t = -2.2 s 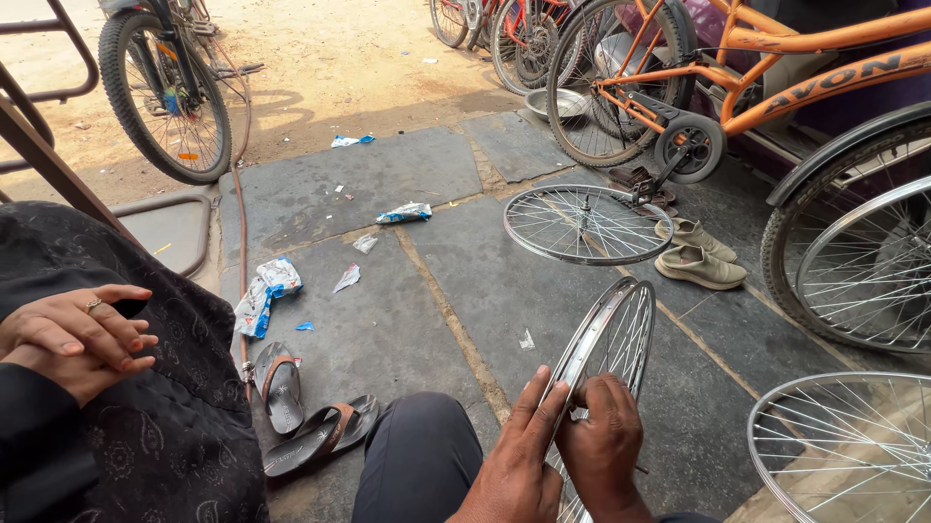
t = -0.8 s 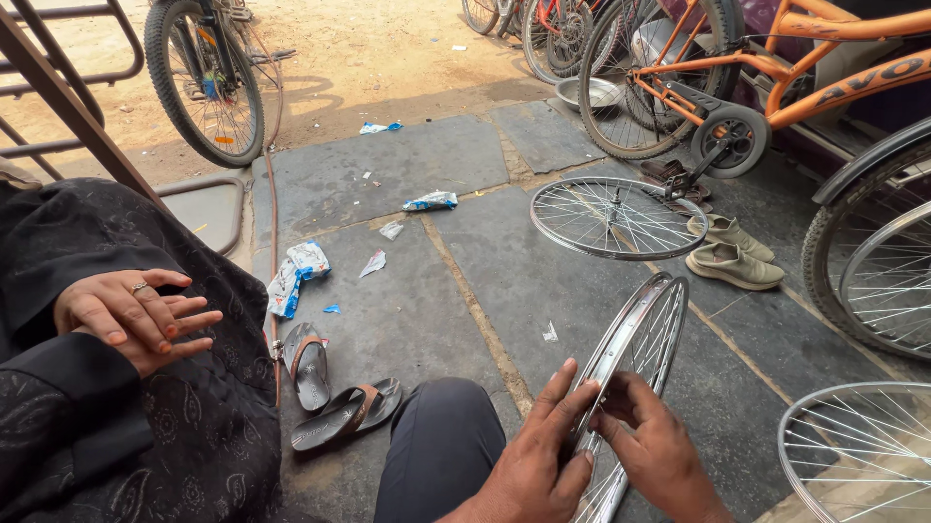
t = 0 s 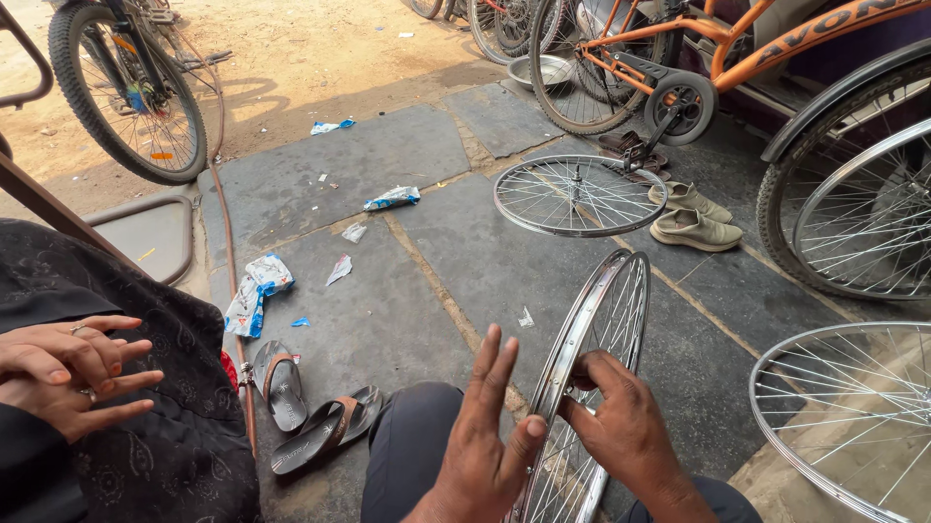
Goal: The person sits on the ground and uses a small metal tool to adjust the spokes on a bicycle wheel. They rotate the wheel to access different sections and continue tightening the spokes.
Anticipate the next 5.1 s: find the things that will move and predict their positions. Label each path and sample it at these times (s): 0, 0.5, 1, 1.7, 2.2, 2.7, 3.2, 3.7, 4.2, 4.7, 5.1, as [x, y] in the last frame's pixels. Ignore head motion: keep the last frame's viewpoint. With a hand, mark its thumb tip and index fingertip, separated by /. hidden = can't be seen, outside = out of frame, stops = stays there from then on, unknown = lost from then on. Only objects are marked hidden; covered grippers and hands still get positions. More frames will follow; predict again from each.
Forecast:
chrome spoked bicycle wheel: [588, 389] [594, 390] [603, 364] [600, 363] [595, 370] [594, 370] [589, 372] [585, 367] [607, 378] stops
small metal spoke wrench: [579, 398] [579, 404] hidden hidden [587, 411] [574, 406] [571, 408] [575, 410] [592, 446] [583, 386] [574, 411]
left hand: [540, 417]/[508, 342] [566, 465]/[538, 394] [549, 448]/[552, 413] [532, 460]/[559, 378] [535, 467]/[550, 395] [530, 471]/[556, 394] [526, 465]/[548, 381] [524, 465]/[542, 380] [544, 479]/[554, 433] [537, 460]/[564, 370] [531, 470]/[566, 384]
right hand: [553, 395]/[565, 369] [553, 395]/[569, 391] [569, 421]/[576, 407] [556, 387]/[569, 382] [567, 393]/[578, 381] [578, 380]/[560, 378] [555, 387]/[569, 395] [548, 398]/[560, 398] [560, 414]/[580, 409] [574, 399]/[592, 383] [576, 376]/[557, 364]

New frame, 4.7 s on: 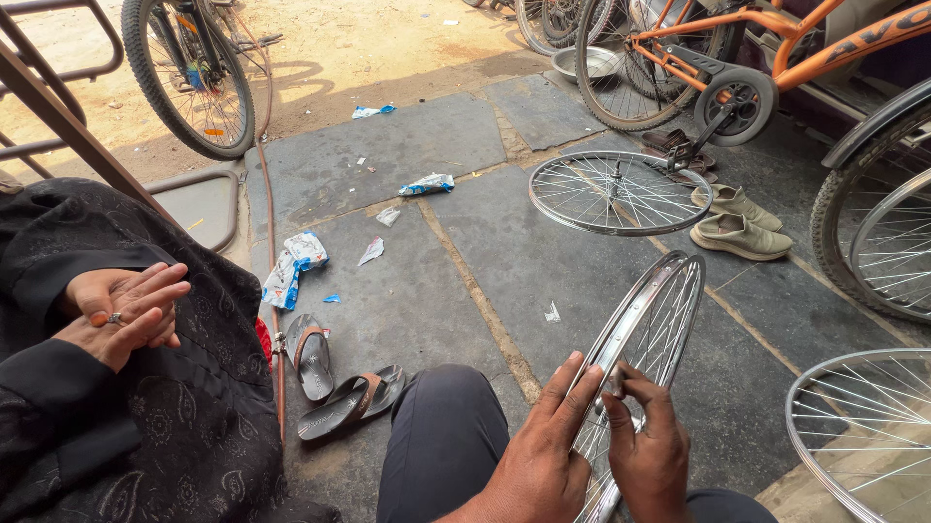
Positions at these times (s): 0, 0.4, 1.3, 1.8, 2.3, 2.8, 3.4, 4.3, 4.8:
chrome spoked bicycle wheel: [637, 381] [636, 386] [610, 394] [613, 390] [623, 402] [625, 405] [604, 400] [629, 389] [634, 401]
small metal spoke wrench: [614, 386] [602, 411] [598, 394] [605, 394] [622, 408] hidden hidden [629, 420] [620, 417]
left hand: [563, 454]/[597, 367] [556, 464]/[598, 382] [460, 329]/[503, 301] [545, 399]/[549, 369] [577, 496]/[563, 433] [553, 489]/[582, 411] [513, 357]/[490, 293] [552, 486]/[571, 422] [585, 474]/[600, 398]
right hand: [603, 398]/[623, 384] [607, 375]/[587, 362] [580, 402]/[572, 345] [574, 388]/[584, 370] [593, 387]/[601, 381] [593, 397]/[573, 388] [578, 387]/[573, 377] [619, 410]/[632, 401] [610, 403]/[591, 378]

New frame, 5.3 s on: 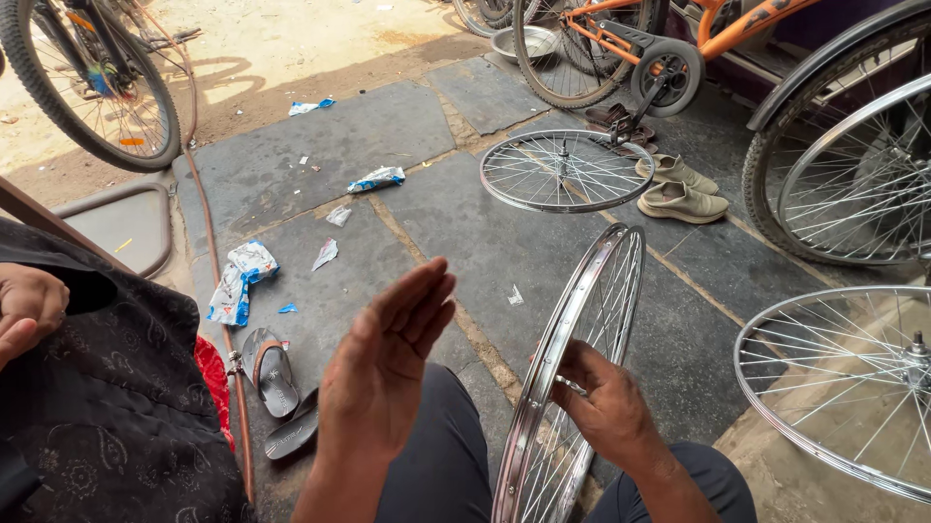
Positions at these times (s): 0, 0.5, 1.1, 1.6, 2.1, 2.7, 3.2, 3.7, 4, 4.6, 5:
chrome spoked bicycle wheel: [575, 381] [576, 374] [581, 377] [577, 369] [577, 359] [552, 375] [589, 370] [576, 373] [583, 365] [597, 363] [588, 375]
small metal spoke wrench: [570, 385] [567, 387] [556, 384] hidden hidden [550, 392] [558, 383] [566, 373] [569, 372] [565, 382] [563, 387]
left hand: [396, 336]/[458, 298] [392, 383]/[481, 335] [538, 427]/[533, 359] [519, 435]/[534, 359] [517, 443]/[537, 363] [500, 455]/[507, 374] [528, 466]/[543, 385] [522, 424]/[541, 332] [529, 429]/[547, 340] [527, 471]/[544, 394] [530, 438]/[548, 350]
right hand: [546, 383]/[548, 357] [542, 381]/[544, 346] [533, 366]/[550, 359] [542, 376]/[545, 360] [546, 382]/[523, 353] [524, 374]/[530, 358] [564, 389]/[556, 377] [548, 367]/[546, 343] [550, 346]/[568, 350] [565, 389]/[572, 374] [562, 360]/[549, 344]

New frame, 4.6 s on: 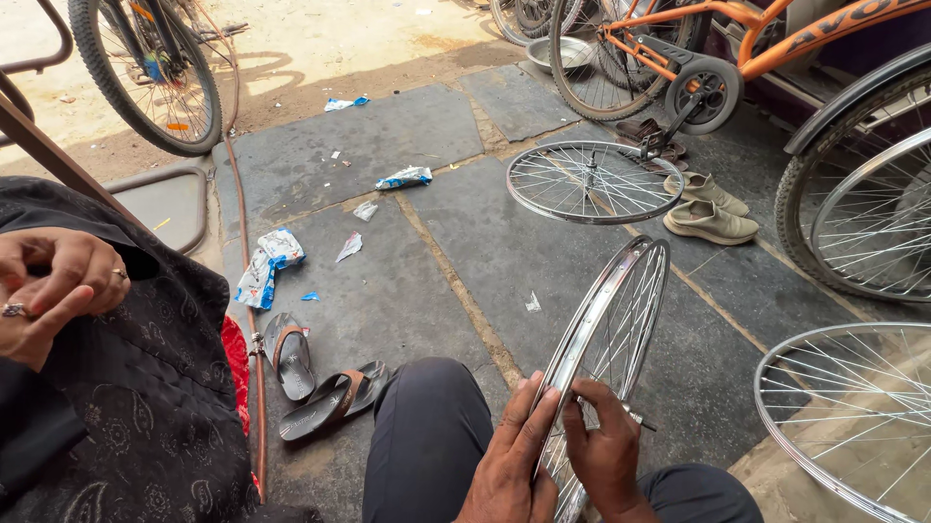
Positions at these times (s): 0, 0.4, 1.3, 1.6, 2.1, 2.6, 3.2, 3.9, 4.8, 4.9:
chrome spoked bicycle wheel: [605, 375] [596, 385] [601, 363] [597, 369] [590, 387] [600, 391] [606, 381] [597, 403] [590, 396] [593, 397]
small metal spoke wrench: [573, 391] [570, 396] hidden hidden hidden [586, 387] [611, 372] hidden [579, 411] [580, 410]
left hand: [530, 476]/[552, 401] [536, 442]/[558, 357] [532, 464]/[547, 387] [536, 450]/[558, 366] [536, 448]/[561, 354] [537, 454]/[568, 359] [534, 468]/[539, 395] [542, 462]/[561, 375] [534, 494]/[534, 407] [526, 492]/[537, 411]
right hand: [573, 398]/[580, 384] [571, 369]/[559, 354] [572, 394]/[578, 379] [574, 368]/[554, 361] [581, 375]/[558, 364] [560, 391]/[563, 366] [603, 373]/[609, 359] [571, 383]/[557, 371] [558, 389]/[571, 380] [559, 383]/[570, 373]

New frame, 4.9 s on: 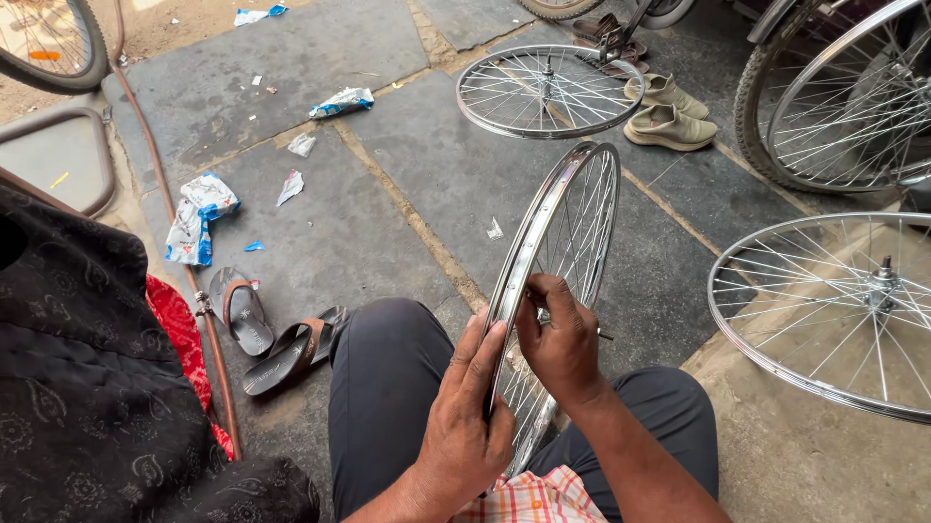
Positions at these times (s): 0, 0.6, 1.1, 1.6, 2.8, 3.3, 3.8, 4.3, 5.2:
chrome spoked bicycle wheel: [553, 302] [555, 294] [555, 284] [557, 282] [673, 278] [760, 233] [753, 86] [743, 50] [773, 110]
chrome spoked bicycle wheel: [864, 311] [864, 311] [864, 311] [864, 311] [864, 311] [864, 311] [864, 311] [864, 311] [885, 306]
small metal spoke wrench: [541, 317] [542, 312] [544, 307] hidden [586, 285] [756, 465] [645, 348] [653, 352] hidden
left hand: [490, 398]/[496, 321] [497, 383]/[511, 301] [504, 365]/[504, 275] [498, 401]/[504, 325] [534, 372]/[533, 330] [597, 302]/[606, 271] [674, 144]/[692, 110] [659, 109]/[669, 85] [634, 200]/[646, 179]
right hand: [520, 292]/[530, 281] [528, 301]/[518, 290] [522, 291]/[542, 292] [535, 319]/[541, 306] [591, 291]/[599, 276] [766, 469]/[777, 468] [651, 354]/[655, 344] [658, 360]/[662, 347] outside

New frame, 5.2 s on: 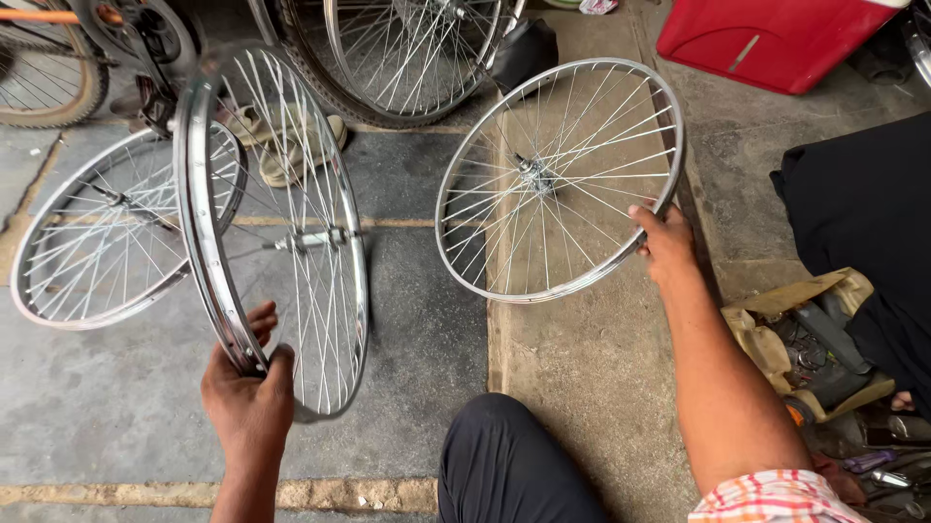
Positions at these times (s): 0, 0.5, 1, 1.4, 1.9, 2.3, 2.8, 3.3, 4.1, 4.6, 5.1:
chrome spoked bicycle wheel: [276, 240] [331, 254] [458, 201] [574, 159] [585, 192] [628, 178] stops
chrome spoked bicycle wheel: [557, 180] [674, 177] [774, 312] [819, 372] [813, 376] [831, 389] [834, 393] [617, 387] outside [258, 507] [277, 476]
left hand: [281, 355]/[270, 325] [314, 382]/[314, 346] [385, 338]/[398, 289] [522, 228]/[509, 203] [573, 276]/[573, 286] [610, 298]/[593, 270] [503, 436]/[503, 406] outside outside outside [242, 473]/[253, 462]
right hand: [631, 209]/[638, 203] [794, 143]/[797, 108] unknown

